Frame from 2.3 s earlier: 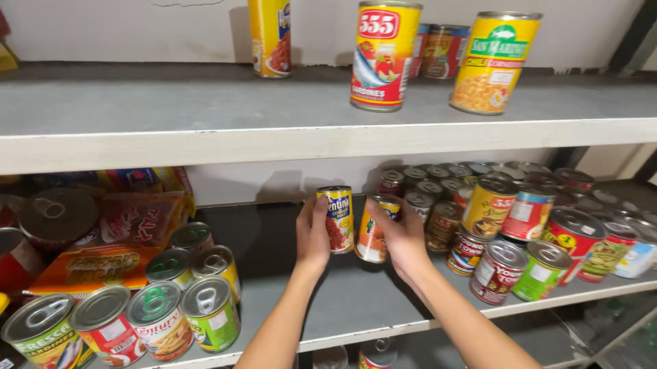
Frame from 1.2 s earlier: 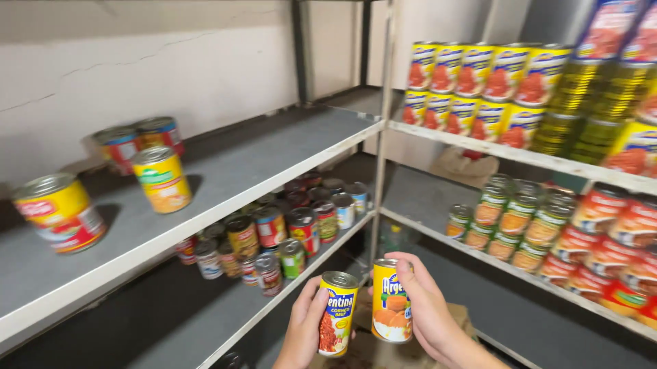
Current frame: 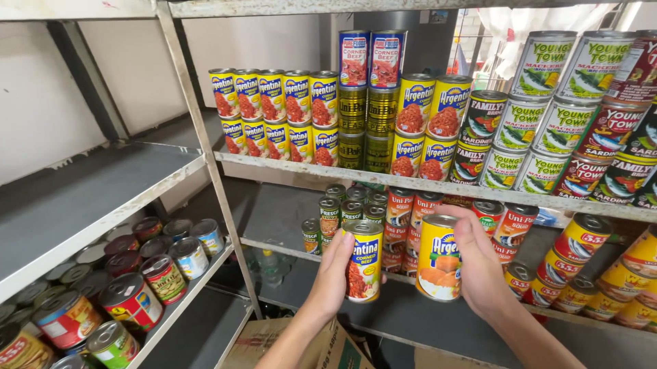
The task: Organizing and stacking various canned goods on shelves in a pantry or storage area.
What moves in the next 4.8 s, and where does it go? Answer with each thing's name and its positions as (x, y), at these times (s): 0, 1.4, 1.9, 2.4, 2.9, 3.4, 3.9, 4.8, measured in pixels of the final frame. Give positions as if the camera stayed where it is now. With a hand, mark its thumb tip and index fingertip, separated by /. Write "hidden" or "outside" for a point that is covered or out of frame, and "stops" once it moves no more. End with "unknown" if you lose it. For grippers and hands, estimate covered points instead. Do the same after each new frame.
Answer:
yellow Argentina corned beef can: (362, 261) (275, 247) outside outside (25, 262) (244, 198) (360, 176) (358, 175)
yellow Argentina meat loaf can: (440, 257) (327, 218) (72, 204) (6, 229) outside outside hidden hidden
left hand: (349, 235)/(369, 236) (273, 231)/(277, 225) outside outside outside/(34, 227) (250, 181)/(246, 167) (370, 160)/(358, 146) (365, 158)/(357, 149)
right hand: (465, 220)/(436, 214) (335, 191)/(323, 178) (64, 177)/(61, 157) outside (65, 236)/(44, 192) (313, 185)/(315, 177) (392, 211)/(393, 186) (387, 201)/(391, 175)

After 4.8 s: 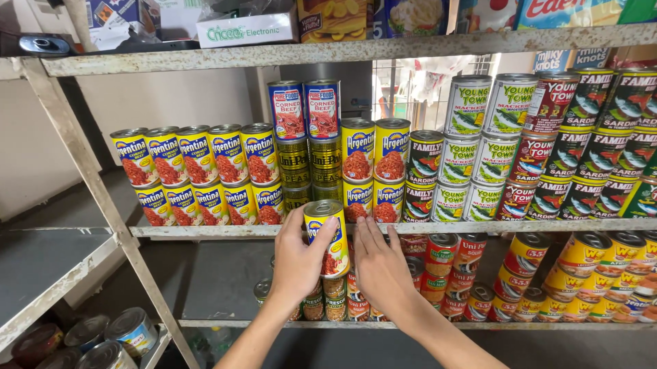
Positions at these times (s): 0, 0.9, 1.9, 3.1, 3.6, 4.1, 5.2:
yellow Argentina corned beef can: (326, 239) (314, 242) (318, 238) (317, 236) (321, 230) (352, 207) (353, 198)
left hand: (333, 220)/(320, 208) (319, 223)/(309, 210) (323, 220)/(311, 209) (321, 219)/(309, 205) (326, 215)/(314, 199) (366, 208)/(342, 178) (361, 209)/(334, 184)
right hand: (360, 256)/(359, 226) (350, 246)/(359, 224) (357, 243)/(355, 225) (352, 231)/(353, 220) (363, 235)/(362, 224) (382, 202)/(376, 196) (380, 169)/(373, 159)

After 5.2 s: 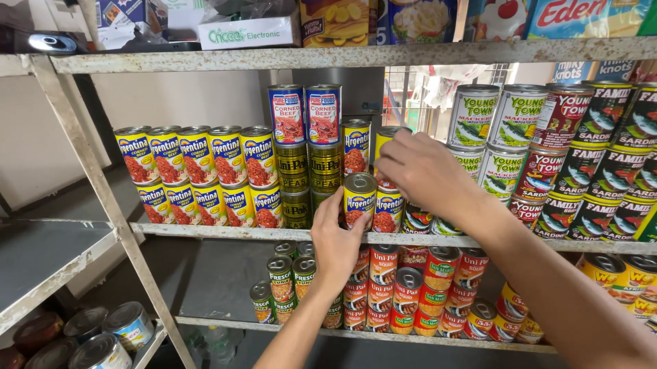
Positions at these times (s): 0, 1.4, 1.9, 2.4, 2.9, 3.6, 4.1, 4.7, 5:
left hand: (366, 214)/(341, 187) (366, 231)/(345, 196) (365, 233)/(343, 197) (364, 234)/(343, 198) (360, 228)/(342, 195) (357, 225)/(345, 193) (356, 222)/(346, 191) (364, 221)/(345, 186) (365, 221)/(343, 186)
right hand: (388, 174)/(381, 164) (359, 165)/(368, 158) (347, 147)/(371, 129) (349, 146)/(349, 117) (353, 134)/(355, 106) (355, 131)/(358, 104) (357, 130)/(357, 109) (353, 145)/(357, 118) (353, 145)/(362, 118)

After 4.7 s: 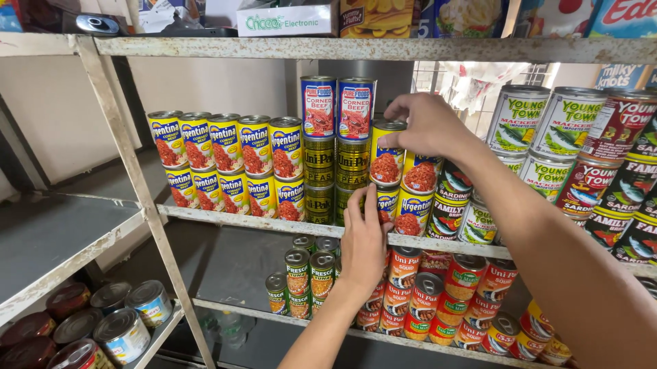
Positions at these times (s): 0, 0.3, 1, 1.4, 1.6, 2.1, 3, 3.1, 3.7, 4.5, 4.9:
yellow Argentina corned beef can: (387, 153) (386, 154) (385, 153) (387, 153) (388, 152) (391, 153) (391, 152) (394, 153) (399, 154) stops
left hand: (389, 223)/(371, 185) (389, 223)/(369, 185) (391, 222)/(368, 185) (391, 221)/(370, 183) (392, 223)/(370, 184) (377, 224)/(370, 186) (375, 226)/(372, 187) (376, 225)/(373, 186) (380, 224)/(374, 183) stops
right hand: (383, 144)/(388, 116) (383, 143)/(394, 116) (383, 142)/(394, 117) (382, 147)/(395, 116) (383, 148)/(396, 115) (389, 144)/(398, 117) (392, 144)/(400, 112) (395, 148)/(403, 111) (401, 136)/(407, 129) (402, 134)/(407, 128) (401, 128)/(406, 124)

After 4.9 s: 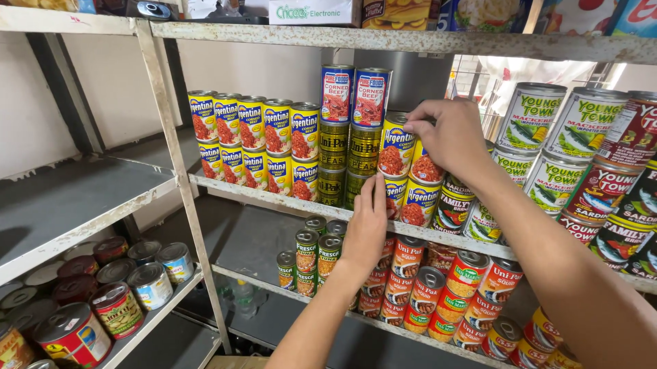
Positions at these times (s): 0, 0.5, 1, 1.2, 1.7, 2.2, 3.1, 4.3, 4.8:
left hand: (384, 212)/(377, 174) (384, 213)/(379, 175) (384, 214)/(379, 175) (383, 214)/(380, 175) (383, 214)/(379, 175) (381, 214)/(380, 174) (257, 235)/(228, 192) outside outside
right hand: (406, 123)/(412, 120) (411, 129)/(416, 120) (422, 145)/(433, 116) (420, 145)/(436, 116) (419, 147)/(439, 111) (430, 136)/(444, 113) (293, 171)/(295, 173) outside outside

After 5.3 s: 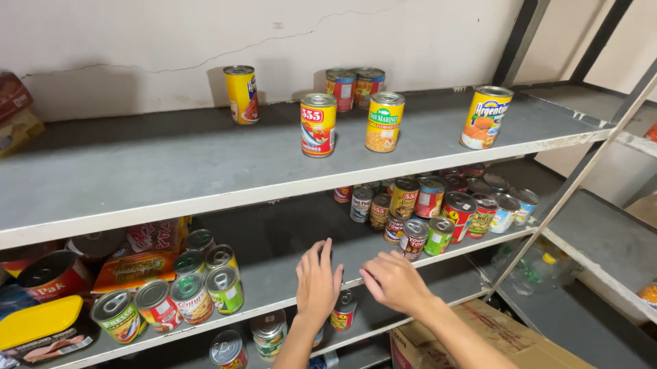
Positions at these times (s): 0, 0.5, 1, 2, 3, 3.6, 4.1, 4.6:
left hand: (341, 268)/(327, 240) (334, 249)/(317, 233) (340, 247)/(328, 231) (346, 257)/(341, 238) (342, 260)/(337, 243) (300, 284)/(295, 261) (123, 316)/(100, 283) (82, 354)/(51, 312)
right hand: (363, 273)/(368, 272) (351, 267)/(353, 266) (358, 262)/(359, 261) (357, 267)/(359, 268) (354, 277)/(358, 278) (334, 264)/(336, 259) (161, 309)/(163, 286) (132, 326)/(148, 284)

